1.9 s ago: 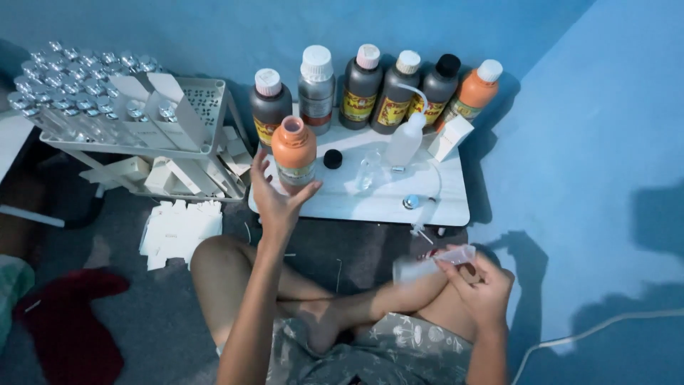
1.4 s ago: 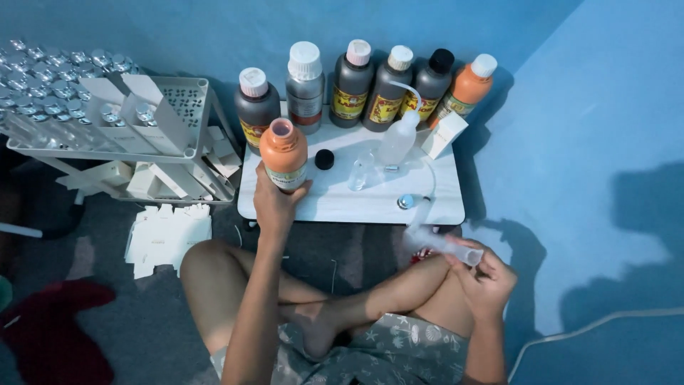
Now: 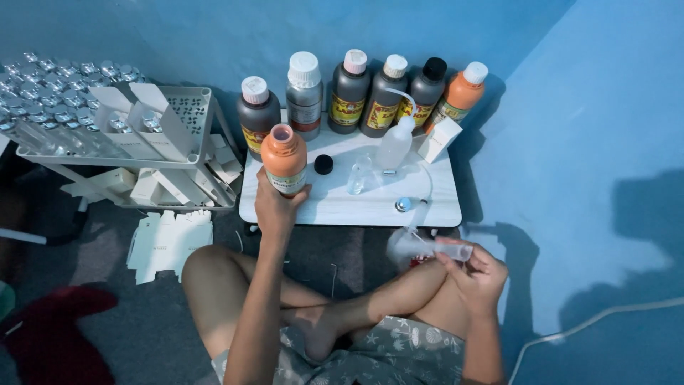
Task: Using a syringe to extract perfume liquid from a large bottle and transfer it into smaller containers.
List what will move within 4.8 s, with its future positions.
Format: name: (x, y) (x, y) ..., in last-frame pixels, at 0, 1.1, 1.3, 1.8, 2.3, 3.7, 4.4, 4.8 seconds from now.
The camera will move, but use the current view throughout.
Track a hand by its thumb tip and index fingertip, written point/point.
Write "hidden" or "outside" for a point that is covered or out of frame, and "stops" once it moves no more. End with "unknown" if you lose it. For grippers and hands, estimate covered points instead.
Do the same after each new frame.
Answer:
translucent plastic measuring cylinder: (433, 248) (424, 249) (437, 236) (434, 251) (436, 262) (431, 270) (445, 248) (438, 230)

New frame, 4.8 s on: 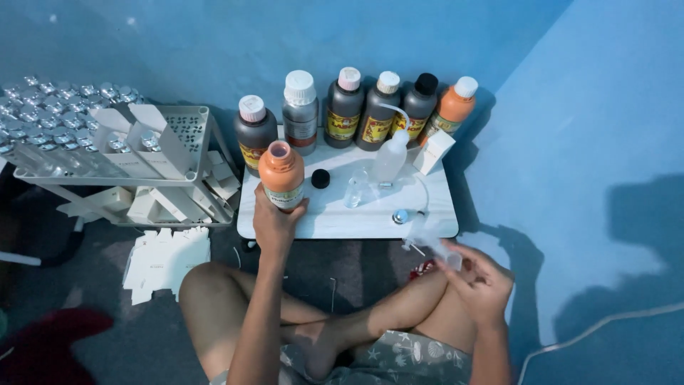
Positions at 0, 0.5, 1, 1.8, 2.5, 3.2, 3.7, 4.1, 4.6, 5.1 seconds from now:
translucent plastic measuring cylinder: (434, 245) (428, 282) (427, 258) (448, 268) (444, 258) (440, 264) (452, 278) (456, 257) (433, 290) (472, 247)
right hand: (443, 269)/(453, 249) (440, 272)/(447, 254) (441, 271)/(447, 251) (450, 273)/(459, 254) (450, 279)/(457, 260) (455, 283)/(465, 266) (460, 278)/(464, 261) (462, 272)/(469, 255) (460, 278)/(464, 268) (469, 257)/(476, 244)

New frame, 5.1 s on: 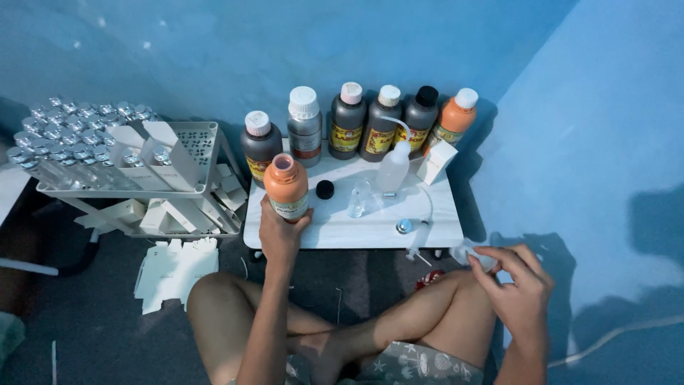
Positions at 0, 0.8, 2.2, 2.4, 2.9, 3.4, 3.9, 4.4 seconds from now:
translucent plastic measuring cylinder: (473, 257) (469, 216) (437, 299) (441, 312) (451, 308) (442, 310) (448, 314) (448, 306)
left hand: (312, 214)/(274, 192) (315, 210)/(271, 189) (312, 213)/(275, 192) (311, 213)/(275, 191) (312, 211)/(276, 191) (316, 212)/(272, 189) (317, 212)/(258, 182) (318, 211)/(254, 185)
right hand: (471, 267)/(477, 253) (477, 203)/(489, 193) (450, 299)/(452, 284) (449, 305)/(450, 293) (463, 301)/(463, 292) (454, 315)/(454, 299) (451, 312)/(450, 300) (453, 312)/(454, 296)

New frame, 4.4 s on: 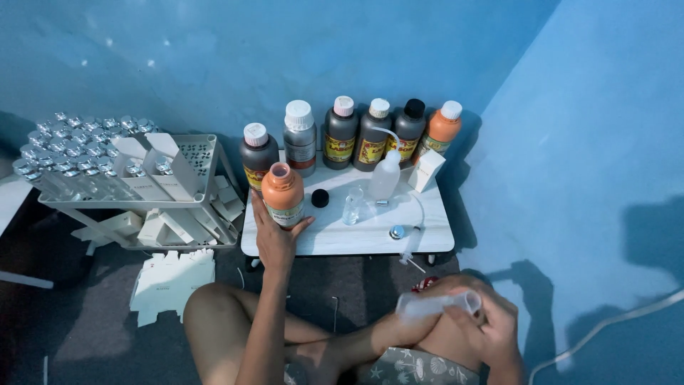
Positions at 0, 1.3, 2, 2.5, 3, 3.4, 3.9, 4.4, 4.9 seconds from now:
translucent plastic measuring cylinder: (438, 305) (411, 320) (418, 315) (429, 302) (422, 278) (429, 298) (415, 274) (438, 284) (417, 302)
left hand: (313, 220)/(252, 195) (315, 221)/(255, 194) (313, 221)/(260, 194) (311, 221)/(270, 201) stops
right hand: (443, 311)/(443, 295) (418, 317)/(418, 304) (436, 315)/(436, 302) (430, 300)/(435, 287) (445, 279)/(448, 270) (432, 283)/(439, 279) (429, 286)/(434, 270) (430, 280)/(439, 272) (430, 286)/(436, 279)

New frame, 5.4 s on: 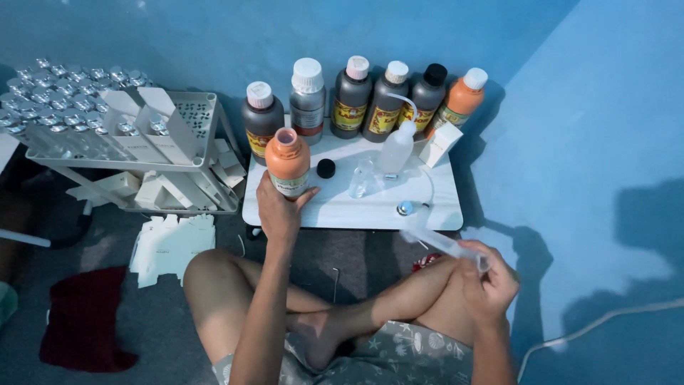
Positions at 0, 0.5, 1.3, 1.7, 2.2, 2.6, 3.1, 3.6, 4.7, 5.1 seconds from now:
translucent plastic measuring cylinder: (446, 246) (452, 255) (428, 278) (451, 249) (430, 277) (424, 275) (443, 263) (439, 236) (416, 250) (426, 250)
right hand: (457, 261)/(462, 249) (452, 254)/(458, 247) (447, 257)/(450, 251) (445, 250)/(454, 242) (451, 259)/(448, 253) (447, 260)/(447, 255) (443, 256)/(452, 248) (446, 257)/(453, 243) (441, 257)/(447, 247) (436, 253)/(444, 242)

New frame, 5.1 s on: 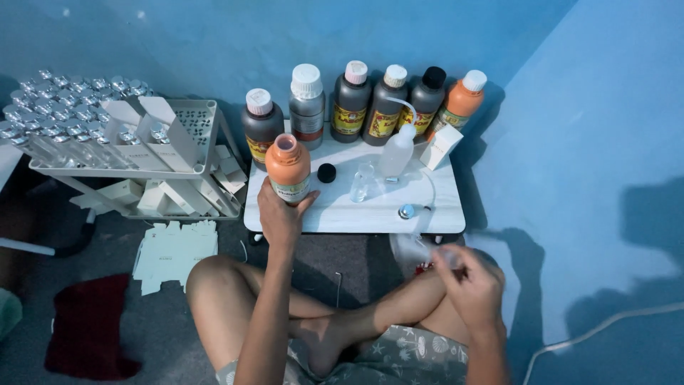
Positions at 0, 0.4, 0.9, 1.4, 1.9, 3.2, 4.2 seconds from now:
translucent plastic measuring cylinder: (427, 255) (421, 268) (446, 272) (431, 246) (421, 273) (419, 279) (417, 278)
right hand: (437, 257)/(445, 246) (437, 261)/(446, 253) (436, 263)/(446, 257) (444, 261)/(454, 254) (439, 264)/(446, 256) (442, 257)/(454, 260) (430, 234)/(444, 244)

